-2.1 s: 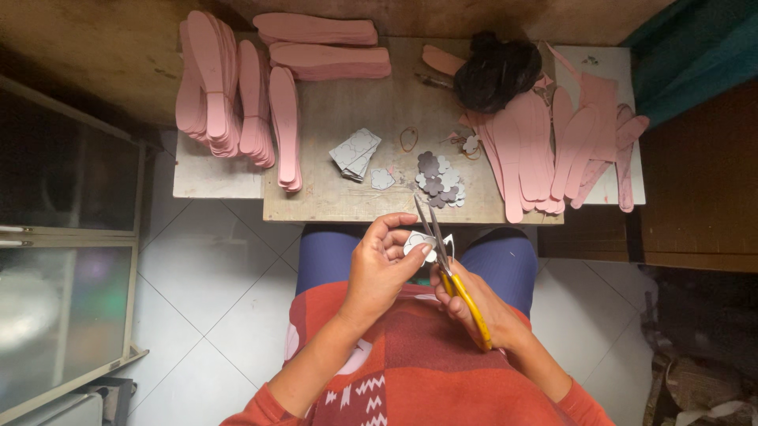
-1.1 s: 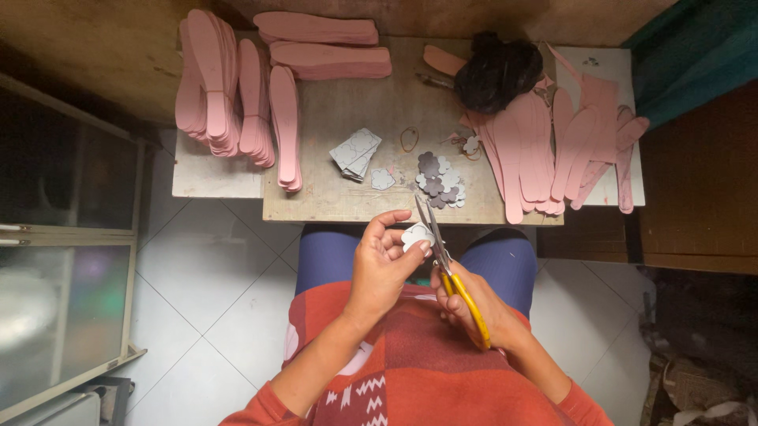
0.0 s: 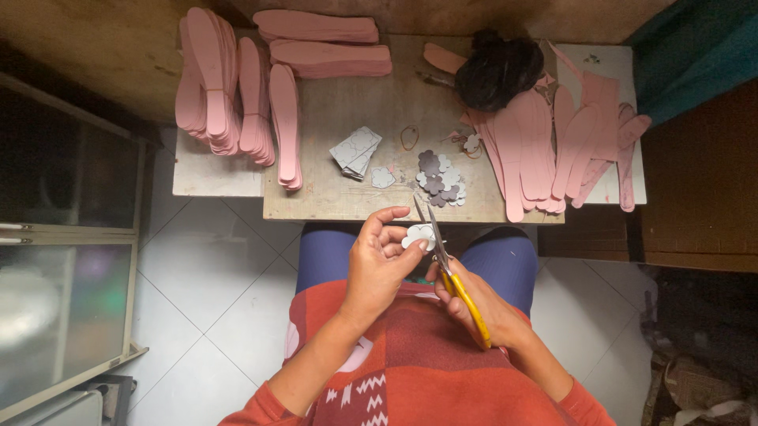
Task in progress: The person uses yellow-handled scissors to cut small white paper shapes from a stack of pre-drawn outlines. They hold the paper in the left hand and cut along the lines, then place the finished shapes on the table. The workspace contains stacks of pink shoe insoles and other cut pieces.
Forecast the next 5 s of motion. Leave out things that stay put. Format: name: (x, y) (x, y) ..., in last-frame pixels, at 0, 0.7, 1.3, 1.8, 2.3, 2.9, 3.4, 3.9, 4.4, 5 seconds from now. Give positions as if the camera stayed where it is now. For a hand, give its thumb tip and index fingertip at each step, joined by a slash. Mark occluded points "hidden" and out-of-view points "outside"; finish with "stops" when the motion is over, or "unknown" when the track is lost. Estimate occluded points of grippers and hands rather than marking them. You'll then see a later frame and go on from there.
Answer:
white paper flower cutout: (418, 238) (420, 240) (417, 236) (416, 235) (418, 235) (428, 240) (435, 239) (432, 239) (434, 247) (428, 246)
left hand: (423, 244)/(407, 210) (424, 246)/(408, 214) (416, 242)/(398, 207) (407, 238)/(384, 199) (410, 239)/(390, 203) (428, 249)/(425, 237) (438, 251)/(432, 244) (431, 243)/(427, 232) (437, 249)/(435, 236) (427, 247)/(424, 231)
right hand: (449, 305)/(432, 278) (447, 305)/(432, 277) (449, 310)/(444, 292) (446, 312)/(453, 302) (458, 312)/(434, 298) (466, 300)/(429, 285) (461, 297)/(426, 251) (456, 301)/(430, 275) (463, 304)/(429, 241) (460, 303)/(432, 280)

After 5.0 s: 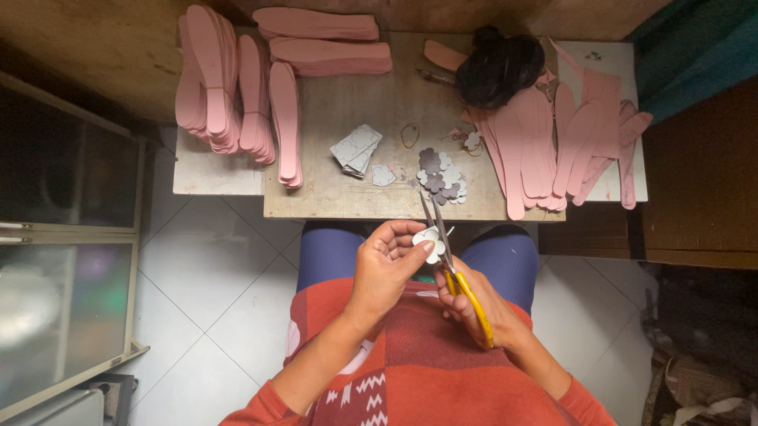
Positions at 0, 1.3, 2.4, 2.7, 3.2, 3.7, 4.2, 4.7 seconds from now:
yellow-handled scissors: (451, 266) (449, 264) (447, 269) (446, 264) (446, 267) (445, 274) (445, 272) (445, 282)
white paper flower cutout: (429, 244) (423, 243) (413, 231) (417, 232) (417, 234) (414, 230) (418, 235) (411, 240)
left hand: (427, 245)/(424, 229) (429, 246)/(420, 221) (415, 235)/(402, 209) (424, 237)/(410, 211) (423, 243)/(406, 210) (410, 237)/(391, 202) (417, 241)/(397, 201) (407, 246)/(388, 201)
right hand: (460, 300)/(433, 277) (450, 300)/(428, 255) (451, 301)/(443, 290) (448, 295)/(436, 283) (452, 300)/(439, 285) (445, 305)/(444, 294) (448, 306)/(434, 285) (445, 314)/(451, 302)

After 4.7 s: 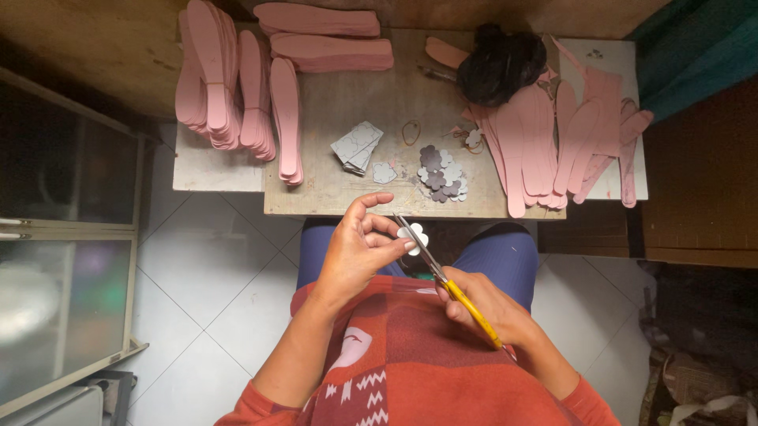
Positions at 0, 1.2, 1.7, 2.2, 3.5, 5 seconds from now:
yellow-handled scissors: (445, 279) (452, 262) (451, 261) (453, 263) (449, 274) (455, 265)
white paper flower cutout: (412, 238) (440, 237) (438, 237) (438, 246) (422, 251) hidden
left hand: (408, 243)/(389, 199) (441, 248)/(434, 258) (436, 238)/(432, 225) (434, 242)/(434, 231) (418, 242)/(408, 233) (400, 157)/(391, 132)
right hand: (446, 312)/(451, 299) (459, 296)/(426, 247) (455, 293)/(431, 270) (458, 298)/(431, 238) (448, 305)/(445, 288) (442, 277)/(454, 290)

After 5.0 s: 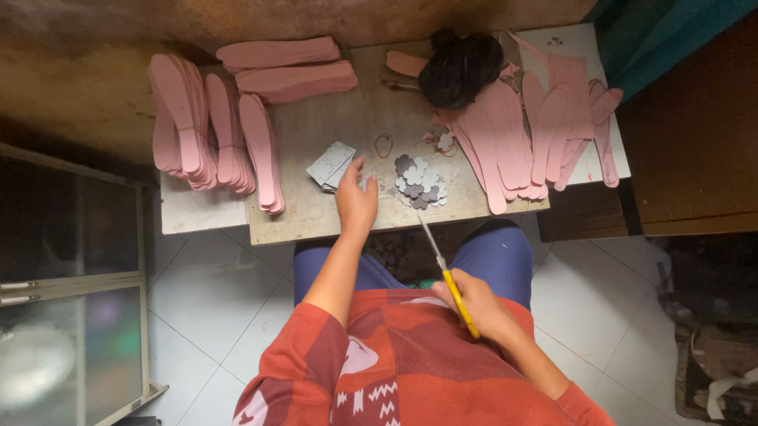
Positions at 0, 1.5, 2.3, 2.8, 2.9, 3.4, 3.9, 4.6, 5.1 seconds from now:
yellow-handled scissors: (445, 270) (422, 284) (380, 274) (379, 299) (382, 303) (401, 306) (406, 301) (404, 305) (403, 306)
white paper piece with drawn outline: (371, 183) (373, 197) (349, 242) (350, 270) (354, 274) (366, 275) (378, 274) (370, 275) (374, 281)
left hand: (376, 172)/(364, 150) (376, 197)/(368, 191) (349, 246)/(339, 233) (352, 275)/(335, 264) (355, 279)/(338, 267) (367, 279)/(352, 267) (379, 276)/(364, 266) (372, 277)/(358, 265) (376, 284)/(363, 269)
right hand: (434, 284)/(449, 295) (412, 299)/(438, 295) (378, 301)/(369, 279) (381, 335)/(373, 308) (386, 343)/(382, 316) (402, 339)/(403, 323) (410, 336)/(393, 310) (406, 342)/(405, 321) (406, 343)/(393, 313)

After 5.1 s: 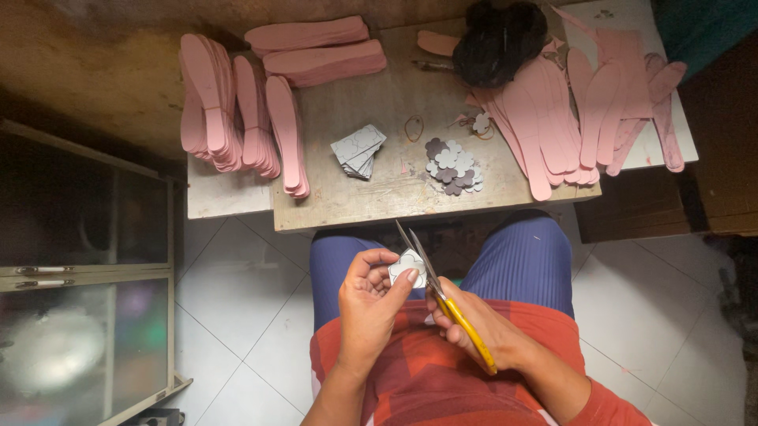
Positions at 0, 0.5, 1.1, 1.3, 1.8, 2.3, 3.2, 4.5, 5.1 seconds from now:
white paper piece with drawn outline: (407, 270) (399, 268) (403, 267) (399, 267) (394, 263) (400, 268) (405, 272) (419, 273) (424, 279)
left hand: (409, 273)/(395, 257) (398, 269)/(390, 248) (413, 275)/(393, 243) (410, 276)/(388, 242) (400, 273)/(379, 239) (407, 276)/(387, 243) (402, 272)/(388, 253) (417, 272)/(413, 266) (424, 278)/(422, 266)
right hand: (446, 335)/(428, 304) (446, 337)/(437, 316) (444, 336)/(428, 298) (433, 337)/(432, 304) (437, 339)/(437, 312) (439, 343)/(434, 305) (450, 339)/(420, 311) (448, 334)/(418, 284) (452, 337)/(425, 262)

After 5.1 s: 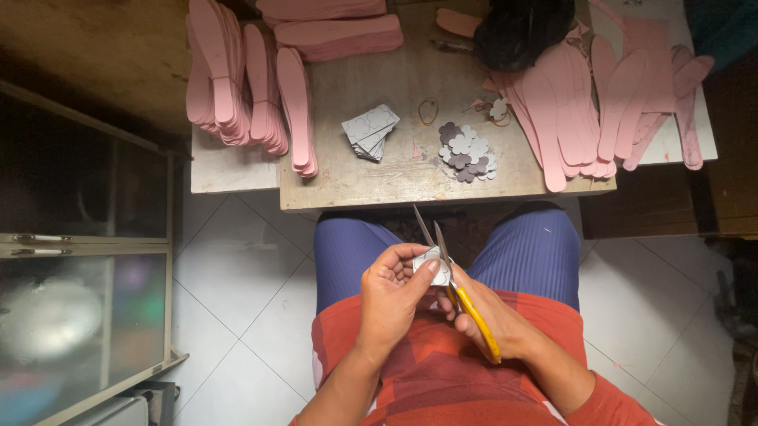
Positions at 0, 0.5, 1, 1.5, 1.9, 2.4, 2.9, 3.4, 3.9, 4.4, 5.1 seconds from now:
yellow-handled scissors: (455, 286) (451, 283) (449, 286) (450, 283) (448, 285) (446, 290) (447, 284) (447, 287) (444, 285) stops
white paper piece with drawn outline: (431, 266) (425, 266) (410, 261) (414, 261) (409, 258) (400, 252) (410, 253) (405, 246) (411, 247) (404, 247) (411, 250)
left hand: (431, 266)/(430, 253) (424, 262)/(418, 244) (412, 256)/(403, 238) (420, 258)/(408, 238) (413, 257)/(400, 235) (398, 246)/(384, 225) (420, 256)/(401, 229) (408, 253)/(386, 223) (413, 256)/(390, 226) (404, 256)/(377, 221) (408, 256)/(392, 228)
right hand: (460, 324)/(433, 249) (456, 321)/(426, 262) (458, 321)/(447, 306) (451, 320)/(435, 292) (452, 320)/(441, 301) (445, 320)/(446, 308) (446, 320)/(437, 292) (445, 321)/(444, 299) (451, 323)/(434, 298) (448, 326)/(438, 305) (450, 324)/(423, 300)

